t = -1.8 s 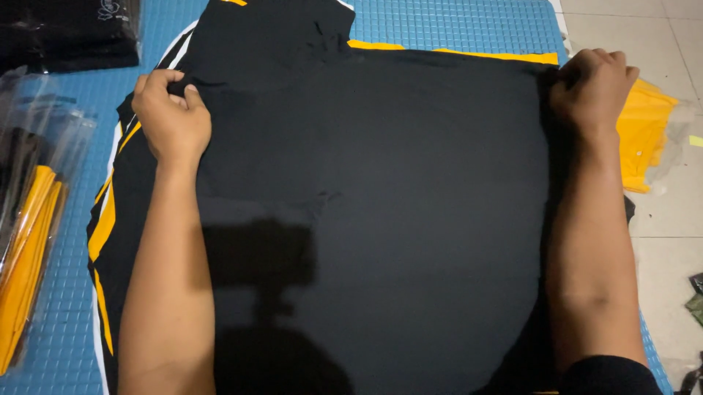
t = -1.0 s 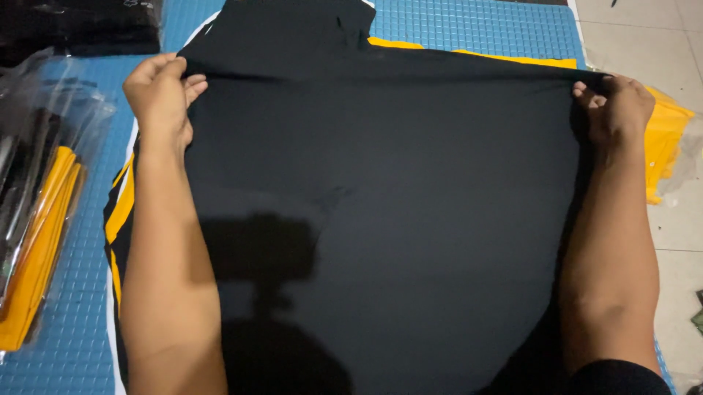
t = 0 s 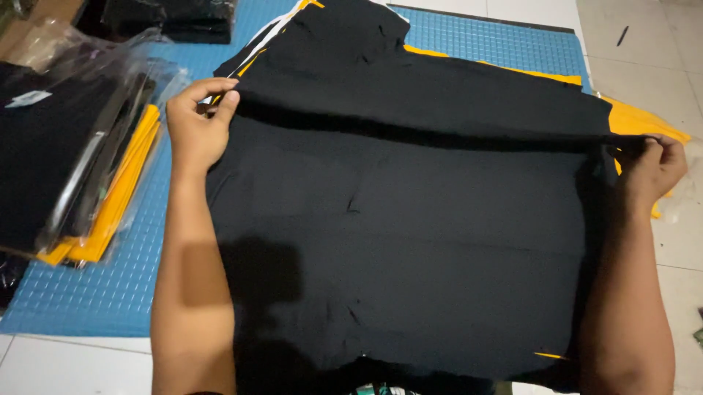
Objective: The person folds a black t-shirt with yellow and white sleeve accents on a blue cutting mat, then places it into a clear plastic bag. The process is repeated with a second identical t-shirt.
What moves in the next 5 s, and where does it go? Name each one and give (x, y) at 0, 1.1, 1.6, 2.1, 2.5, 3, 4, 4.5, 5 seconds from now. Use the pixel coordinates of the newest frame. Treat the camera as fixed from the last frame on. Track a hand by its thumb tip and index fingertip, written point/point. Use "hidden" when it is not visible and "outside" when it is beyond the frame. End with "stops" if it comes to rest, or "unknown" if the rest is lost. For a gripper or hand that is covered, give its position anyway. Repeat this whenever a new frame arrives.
left hand: (233, 93)/(237, 86) (233, 166)/(235, 161) (230, 167)/(235, 160) (230, 166)/(233, 158) (232, 176)/(237, 157) (280, 126)/(270, 111) (233, 185)/(240, 178) (289, 143)/(258, 115) (250, 142)/(228, 108)
right hand: (649, 144)/(646, 138) (629, 190)/(627, 185) (635, 201)/(619, 188) (638, 207)/(620, 194) (631, 204)/(623, 184) (417, 147)/(415, 145) (389, 224)/(373, 220) (370, 163)/(373, 134) (536, 147)/(567, 133)

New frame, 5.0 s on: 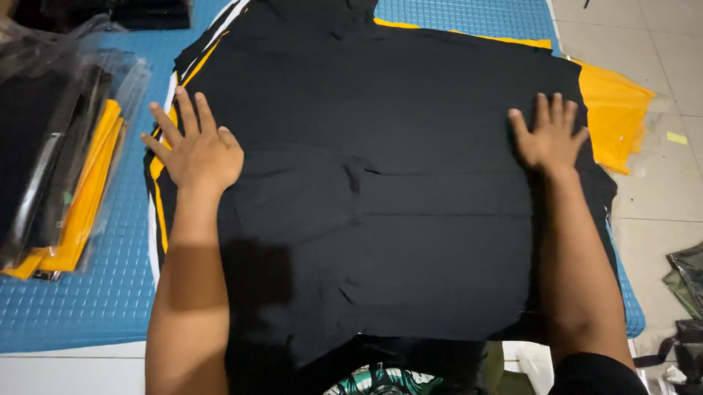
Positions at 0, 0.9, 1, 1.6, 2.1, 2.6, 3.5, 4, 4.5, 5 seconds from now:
left hand: (221, 129)/(193, 95) (369, 174)/(374, 172) (365, 170)/(373, 169) (346, 163)/(363, 166) (354, 153)/(356, 129) (208, 108)/(186, 78) (282, 138)/(299, 130) (236, 112)/(273, 118) (251, 114)/(240, 108) (246, 133)/(225, 120)
right hand: (511, 111)/(540, 95) (585, 162)/(593, 174) (583, 163)/(590, 172) (606, 159)/(607, 171) (537, 121)/(557, 100) (561, 120)/(574, 110) (346, 221)/(324, 209) (325, 115)/(333, 131) (341, 112)/(347, 91) (348, 142)/(343, 115)

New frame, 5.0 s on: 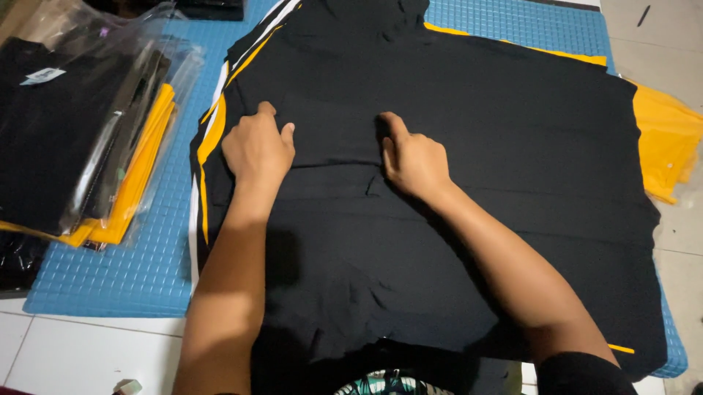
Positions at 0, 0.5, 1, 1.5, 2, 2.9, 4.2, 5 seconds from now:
black t-shirt: (434, 165) (437, 158) (433, 160) (427, 156) (428, 160) (431, 160) (493, 170) (465, 164)
left hand: (289, 128)/(270, 114) (367, 146)/(352, 112) (402, 180)/(416, 165) (393, 174)/(397, 175) (391, 178)/(397, 177) (391, 179)/(398, 177) (482, 148)/(458, 140) (422, 142)/(413, 110)
right hand: (388, 146)/(386, 119) (447, 135)/(465, 109) (594, 130)/(594, 114) (602, 124)/(619, 136) (641, 121)/(652, 130) (650, 135)/(655, 133) (463, 159)/(464, 133) (460, 161)/(464, 132)

